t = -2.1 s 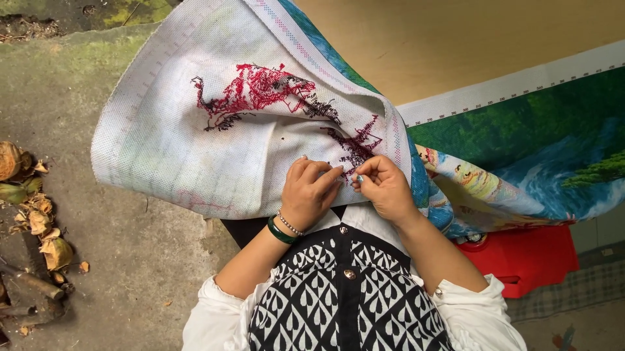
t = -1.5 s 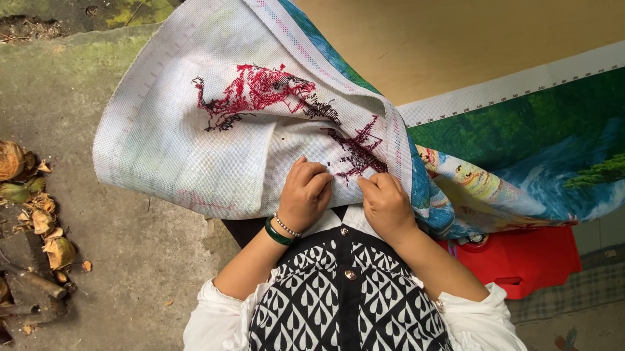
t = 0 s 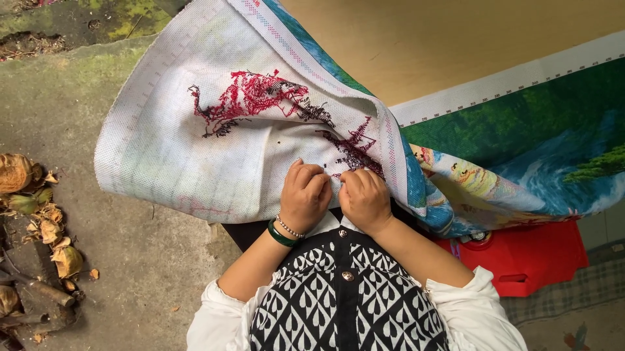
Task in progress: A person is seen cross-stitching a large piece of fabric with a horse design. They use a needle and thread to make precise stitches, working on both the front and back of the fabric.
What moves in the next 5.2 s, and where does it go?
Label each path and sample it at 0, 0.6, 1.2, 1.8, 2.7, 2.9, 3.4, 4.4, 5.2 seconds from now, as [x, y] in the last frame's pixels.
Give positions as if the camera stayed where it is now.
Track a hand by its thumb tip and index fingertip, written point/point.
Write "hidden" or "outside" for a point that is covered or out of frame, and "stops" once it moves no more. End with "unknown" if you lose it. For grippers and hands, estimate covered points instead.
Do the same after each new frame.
right hand: [348, 182]/[344, 179] [348, 180]/[342, 178] [344, 179]/[346, 180] [340, 175]/[336, 175] [334, 171]/[338, 176] [341, 174]/[338, 173] [343, 178]/[345, 176] [343, 180]/[346, 191] [342, 180]/[344, 192]

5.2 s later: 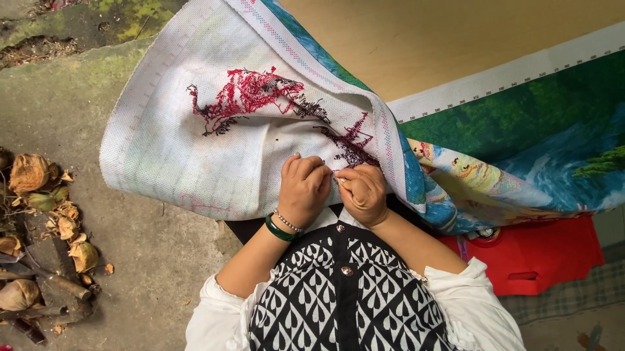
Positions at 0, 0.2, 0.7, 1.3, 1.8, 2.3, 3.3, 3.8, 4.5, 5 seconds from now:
horse-design cross-stitch fabric: [369, 141] [369, 142] [370, 140] [364, 136] [365, 137] [366, 136] [379, 140] [374, 93] [379, 64] [450, 54]
left hand: [329, 172]/[329, 172] [328, 172]/[326, 172] [330, 171]/[327, 172] [332, 183]/[330, 179] [331, 184]/[327, 177] [333, 184]/[330, 177] [266, 106]/[242, 60] outside [236, 266]/[239, 252] [281, 230]/[293, 195]
right hand: [341, 177]/[344, 188] [342, 176]/[344, 188] [342, 174]/[344, 180] [341, 168]/[343, 175] [340, 166]/[342, 172] [339, 175]/[345, 181] [414, 205]/[415, 203] [589, 120]/[577, 117] outside/[617, 37] [572, 42]/[561, 34]

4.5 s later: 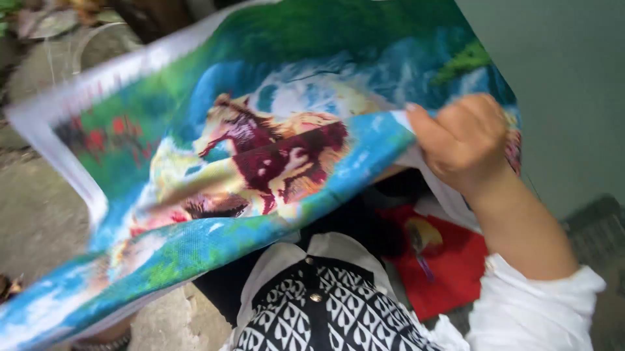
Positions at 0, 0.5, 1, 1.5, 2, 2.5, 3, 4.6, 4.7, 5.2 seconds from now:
horse-design cross-stitch fabric: [288, 137] [327, 126] [328, 98] [321, 120] [317, 127] [313, 124] [315, 130] [363, 114] [345, 121] [315, 141]
left hand: [198, 345]/[199, 328] [222, 293]/[229, 258] [291, 180]/[281, 130] [269, 164]/[249, 125] [255, 154]/[231, 121] [303, 195]/[282, 157] [305, 212]/[292, 169] [307, 122]/[308, 110] [313, 188]/[311, 176] [305, 263]/[312, 245]
right hand: [430, 115]/[411, 107] [399, 109]/[390, 105] [498, 105]/[509, 89] [474, 131]/[483, 130] [522, 106]/[537, 104] [406, 134]/[426, 118] [450, 138]/[453, 128] [471, 165]/[449, 157] [475, 173]/[457, 166] [465, 224]/[465, 221]

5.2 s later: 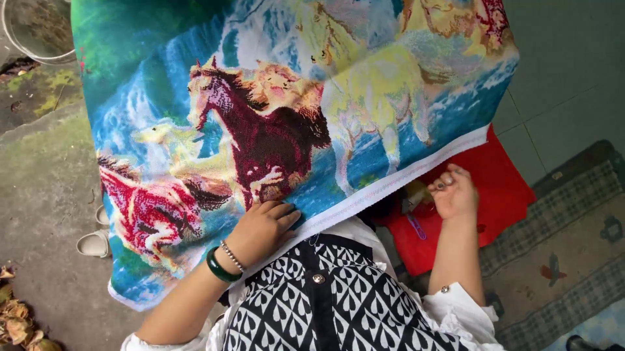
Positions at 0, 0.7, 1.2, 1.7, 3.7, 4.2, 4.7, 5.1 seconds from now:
horse-design cross-stitch fabric: [288, 102] [282, 106] [287, 106] [293, 107] hidden hidden [303, 92] [294, 109]
left hand: [295, 233]/[300, 214] [300, 230]/[308, 217] [291, 226]/[296, 210] [245, 269]/[254, 242] unknown
right hand: [453, 171]/[453, 167] [426, 179]/[426, 175] [418, 194]/[420, 190] [421, 189]/[421, 186] unknown

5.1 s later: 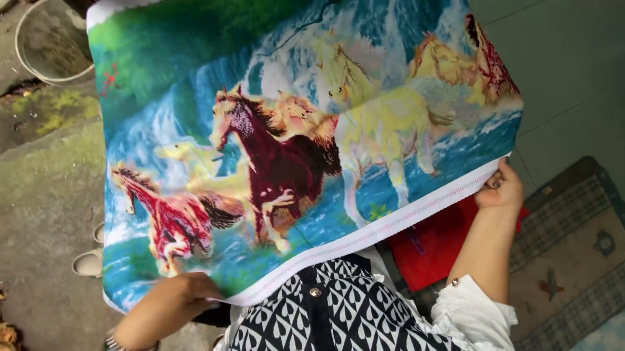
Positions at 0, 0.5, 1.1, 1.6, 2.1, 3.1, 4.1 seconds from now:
left hand: [210, 303]/[221, 302] [221, 228]/[212, 190] [223, 182]/[193, 156] [236, 194]/[213, 163] [200, 280]/[155, 241] [179, 268]/[151, 254] [176, 268]/[148, 258]
right hand: [504, 159]/[507, 178] [503, 152]/[506, 155] [365, 112]/[361, 104] [332, 133]/[324, 130] [455, 202]/[460, 185] [386, 228]/[379, 208] [382, 235]/[379, 230]

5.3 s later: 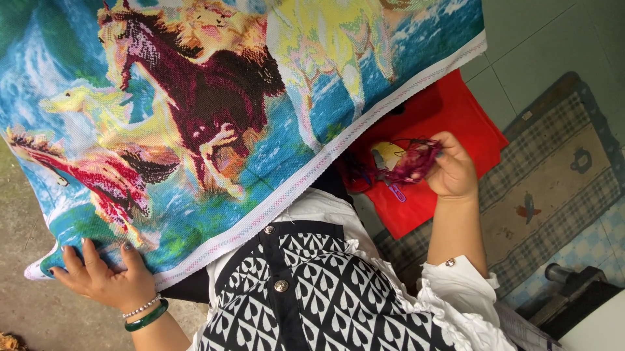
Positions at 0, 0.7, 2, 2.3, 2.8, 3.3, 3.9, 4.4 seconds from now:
bundle of dark red embroidery threads: [405, 166] [364, 165] [349, 181] [349, 181] hidden hidden hidden hidden
strand of dark red thread: hidden hidden [363, 129] [218, 100] [154, 87] [175, 76] [153, 89] [164, 79]
left hand: [123, 244]/[88, 241] [122, 245]/[89, 241] [141, 217]/[113, 201] [157, 124]/[155, 108] [132, 87]/[125, 69] [177, 87]/[165, 69] [136, 86]/[132, 82] [160, 90]/[152, 75]
right hand: [435, 154]/[432, 144] [372, 146]/[371, 140] [367, 136]/[362, 134] [234, 96]/[222, 99] [174, 85]/[166, 82] [183, 74]/[173, 61] [168, 86]/[158, 80] [168, 80]/[171, 81]

